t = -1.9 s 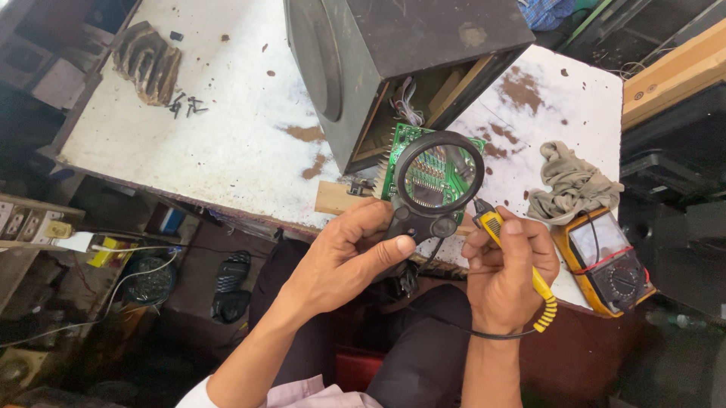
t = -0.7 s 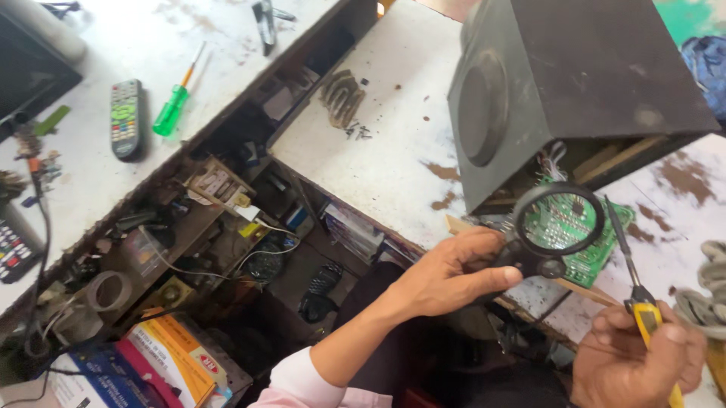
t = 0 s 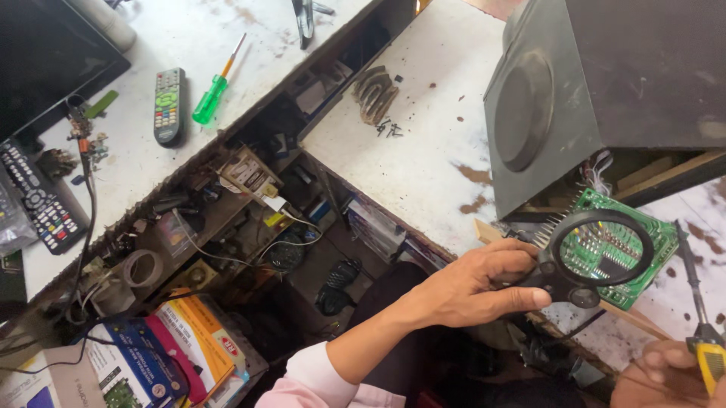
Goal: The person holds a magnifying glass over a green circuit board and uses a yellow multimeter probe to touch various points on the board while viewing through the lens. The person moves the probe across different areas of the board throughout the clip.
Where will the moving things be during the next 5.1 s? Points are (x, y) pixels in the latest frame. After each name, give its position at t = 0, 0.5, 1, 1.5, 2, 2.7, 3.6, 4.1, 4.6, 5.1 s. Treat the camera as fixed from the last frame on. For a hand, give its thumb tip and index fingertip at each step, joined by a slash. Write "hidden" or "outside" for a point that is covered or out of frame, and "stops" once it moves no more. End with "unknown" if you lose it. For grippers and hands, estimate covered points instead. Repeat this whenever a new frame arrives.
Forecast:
black magnifying glass: (591, 260) (560, 287) (566, 307) (572, 313) (579, 311) (581, 312) (568, 311) (548, 298) (555, 294) (577, 309)
yellow-handled soldering iron: (709, 351) outside outside outside (641, 395) (639, 386) outside outside outside outside
left hand: (546, 303)/(522, 288) (522, 324)/(516, 310) (520, 342)/(511, 320) (525, 346)/(511, 325) (533, 345)/(529, 325) (532, 345)/(524, 321) (520, 347)/(504, 322) (524, 346)/(523, 311) (520, 342)/(524, 316) (529, 344)/(530, 321)
right hand: (715, 371)/(681, 352) outside outside outside outside/(652, 398) (672, 400)/(650, 384) outside outside outside outside

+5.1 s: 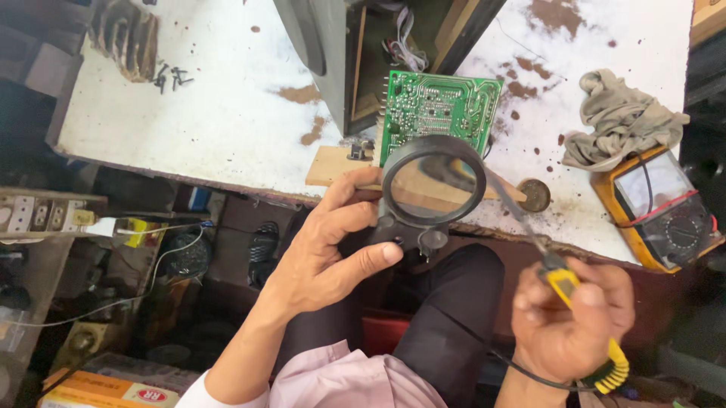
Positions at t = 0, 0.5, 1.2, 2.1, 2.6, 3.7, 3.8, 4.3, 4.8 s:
yellow-handled soldering iron: (560, 279) (505, 241) (500, 238) (510, 240) (507, 237) stops
right hand: (593, 292)/(572, 278) (527, 239)/(517, 229) (522, 238)/(511, 227) (535, 240)/(522, 233) (532, 236)/(520, 228) (529, 239)/(517, 228) (529, 238)/(517, 227) (531, 239)/(517, 231) (531, 233)/(512, 227)

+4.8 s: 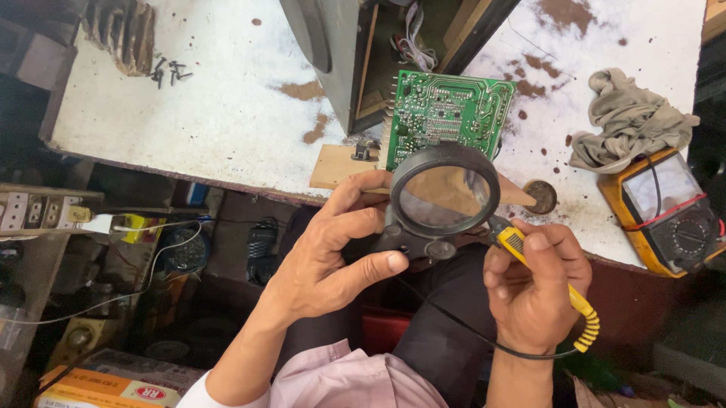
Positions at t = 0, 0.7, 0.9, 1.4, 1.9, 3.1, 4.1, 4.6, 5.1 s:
black magnifying glass: (438, 204) (433, 206) (433, 207) (436, 208) (433, 208) (432, 218) stops
yellow-handled soldering iron: (512, 240) (522, 242) (516, 244) (513, 242) (513, 243) (536, 264) (530, 274) (513, 261) (513, 259)
left hand: (405, 267)/(401, 236) (400, 266)/(395, 235) (401, 267)/(396, 237) (400, 267)/(397, 237) (401, 268)/(392, 241) (399, 274)/(385, 253) (395, 272)/(380, 250) (397, 272)/(386, 247) (397, 271)/(385, 246)
right hand: (539, 239)/(519, 231) (552, 241)/(532, 235) (545, 242)/(526, 237) (543, 240)/(524, 234) (544, 242)/(523, 236) (568, 266)/(546, 261) (558, 278)/(543, 277) (539, 261)/(528, 258) (538, 260)/(528, 254)

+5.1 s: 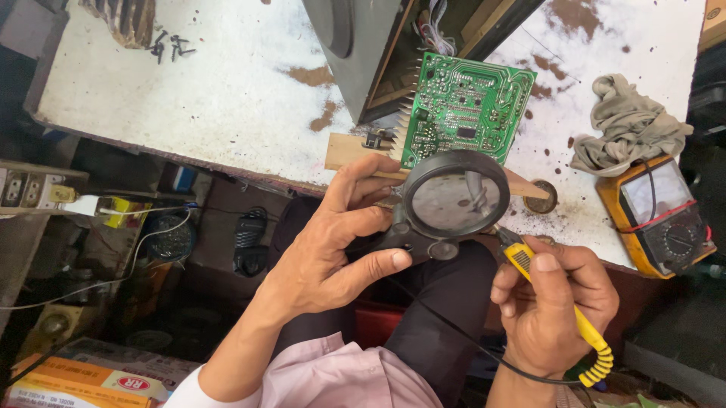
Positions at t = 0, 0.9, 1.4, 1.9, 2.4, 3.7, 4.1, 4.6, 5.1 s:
black magnifying glass: (448, 209) (448, 208) (454, 198) (450, 202) (445, 207) (443, 208) (444, 209) (442, 207) (436, 195)
yellow-handled soldering iron: (518, 256) (521, 255) (523, 237) (517, 243) (525, 253) (515, 255) (514, 256) (522, 257) (527, 258)
left hand: (409, 265)/(396, 239) (411, 265)/(396, 240) (410, 254)/(396, 228) (405, 257)/(390, 233) (407, 264)/(393, 238) (405, 266)/(390, 242) (406, 265)/(394, 239) (405, 266)/(391, 240) (402, 258)/(381, 234)
right hand: (544, 258)/(533, 252) (549, 255)/(539, 251) (547, 240)/(538, 239) (540, 239)/(527, 248) (554, 255)/(541, 251) (541, 254)/(531, 253) (540, 256)/(533, 253) (547, 258)/(536, 252) (555, 261)/(540, 258)

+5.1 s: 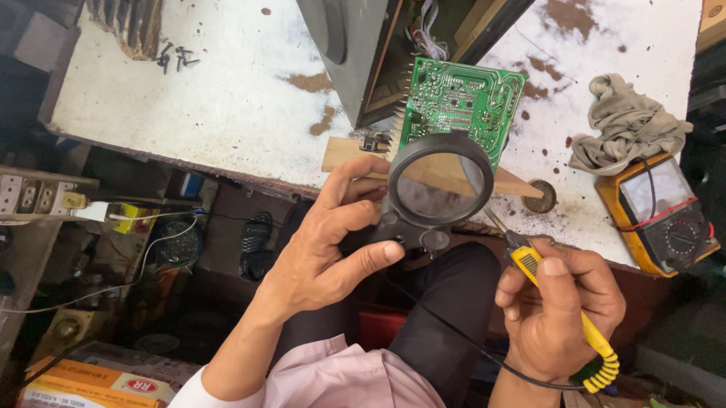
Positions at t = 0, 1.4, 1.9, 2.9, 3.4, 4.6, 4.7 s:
black magnifying glass: (433, 196) (459, 207) (458, 213) stops
yellow-handled soldering iron: (525, 258) (558, 270) (558, 275) (525, 266) stops
left hand: (400, 257)/(380, 235) (423, 262)/(409, 238) (422, 268)/(402, 247) stops
right hand: (553, 260)/(538, 258) (590, 277)/(570, 273) (588, 281)/(569, 277) (549, 266)/(542, 256) (539, 270)/(538, 257) stops

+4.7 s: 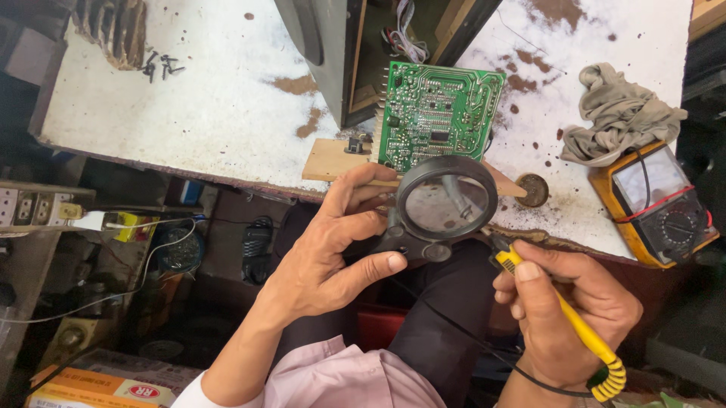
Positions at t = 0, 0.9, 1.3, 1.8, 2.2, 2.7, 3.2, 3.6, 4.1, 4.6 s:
black magnifying glass: (439, 211) (440, 211) (440, 212) (443, 213) (443, 213) (443, 213) (437, 215) (434, 217) (444, 216) (457, 215)
yellow-handled soldering iron: (509, 261) (512, 260) (522, 262) (522, 262) (522, 263) (521, 262) (594, 278) (584, 295) (573, 279) (559, 285)
left hand: (403, 267)/(387, 245) (404, 268)/(388, 245) (404, 269)/(388, 246) (405, 267)/(387, 245) (404, 268)/(388, 247) (405, 268)/(387, 246) (401, 267)/(384, 247) (409, 270)/(401, 247) (418, 272)/(407, 251) (421, 270)/(400, 248)
right hand: (527, 264)/(530, 248) (530, 261)/(532, 248) (539, 262)/(537, 255) (542, 261)/(539, 254) (539, 261)/(538, 256) (539, 261)/(538, 254) (629, 286)/(605, 276) (606, 307)/(595, 288) (593, 286)/(584, 271) (582, 295)/(579, 286)

